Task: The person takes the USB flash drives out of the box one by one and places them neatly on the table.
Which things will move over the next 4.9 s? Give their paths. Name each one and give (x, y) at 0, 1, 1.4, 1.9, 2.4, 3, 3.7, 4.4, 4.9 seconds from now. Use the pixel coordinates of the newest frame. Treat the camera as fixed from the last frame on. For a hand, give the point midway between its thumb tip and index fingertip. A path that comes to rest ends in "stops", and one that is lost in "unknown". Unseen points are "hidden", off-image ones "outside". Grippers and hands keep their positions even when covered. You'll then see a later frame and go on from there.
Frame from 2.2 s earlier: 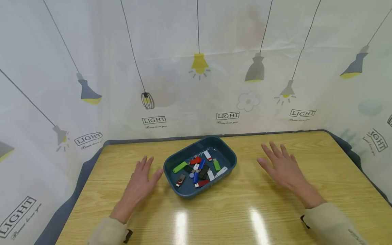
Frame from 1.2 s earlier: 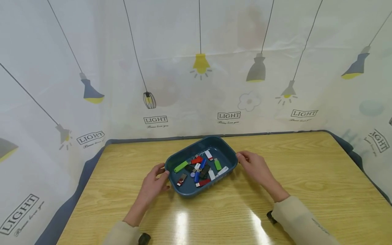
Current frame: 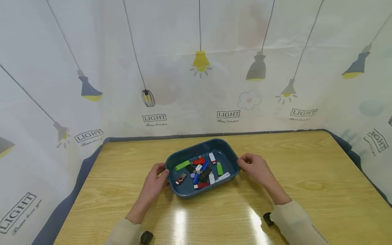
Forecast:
dark teal plastic box: (203, 169) (212, 171) (217, 172) (220, 172) stops
left hand: (170, 164) (179, 160) (183, 161) (186, 159) (181, 159) (201, 155) (216, 167) (214, 170) (214, 167)
right hand: (237, 160) (242, 162) (247, 164) (250, 164) (254, 166) stops

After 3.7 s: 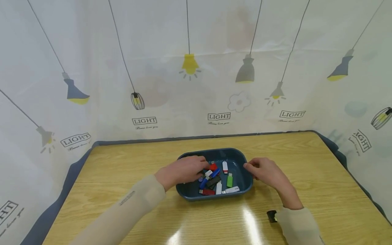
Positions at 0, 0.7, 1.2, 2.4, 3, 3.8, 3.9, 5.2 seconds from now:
black USB flash drive: hidden hidden hidden (190, 172) (168, 177) (151, 182) (150, 183) (141, 191)
left hand: (207, 170) (205, 173) (206, 170) (196, 172) (176, 176) (158, 181) (156, 182) (146, 192)

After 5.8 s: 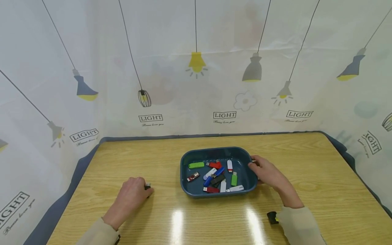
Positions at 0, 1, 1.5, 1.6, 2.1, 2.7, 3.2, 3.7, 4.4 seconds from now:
left hand: (151, 188) (195, 166) (203, 171) (203, 172) (201, 170) (201, 171) (201, 175) stops

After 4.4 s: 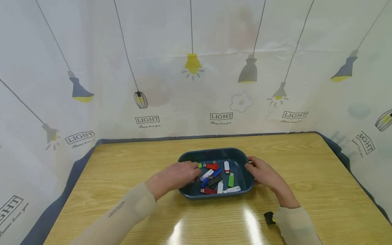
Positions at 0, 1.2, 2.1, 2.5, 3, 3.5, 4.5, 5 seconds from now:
dark red and silver swivel USB flash drive: hidden (172, 171) (141, 179) (136, 188) (135, 194) (135, 193) (135, 194) (135, 189)
left hand: (196, 177) (177, 172) (149, 178) (143, 184) (140, 185) (142, 185) (141, 186) (145, 170)

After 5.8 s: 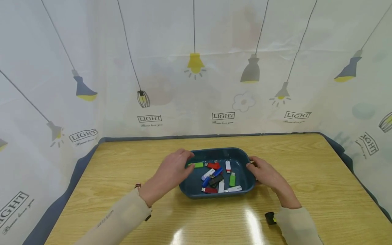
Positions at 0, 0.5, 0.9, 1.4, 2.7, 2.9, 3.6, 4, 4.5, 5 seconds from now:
green USB flash drive: (196, 165) (196, 165) hidden hidden (199, 164) (198, 162) (188, 161) (178, 159) (164, 161) (147, 166)
left hand: (195, 160) (200, 162) (202, 164) (202, 166) (200, 163) (199, 162) (191, 161) (181, 160) (168, 161) (151, 166)

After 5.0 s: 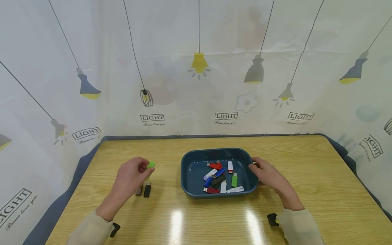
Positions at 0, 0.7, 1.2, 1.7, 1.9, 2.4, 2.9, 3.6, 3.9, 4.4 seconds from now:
green USB flash drive: (150, 165) (131, 179) (129, 188) stops
left hand: (154, 165) (136, 176) (133, 180) (135, 181) (135, 181) (135, 171) (157, 159) (197, 165) (208, 168) (219, 170)

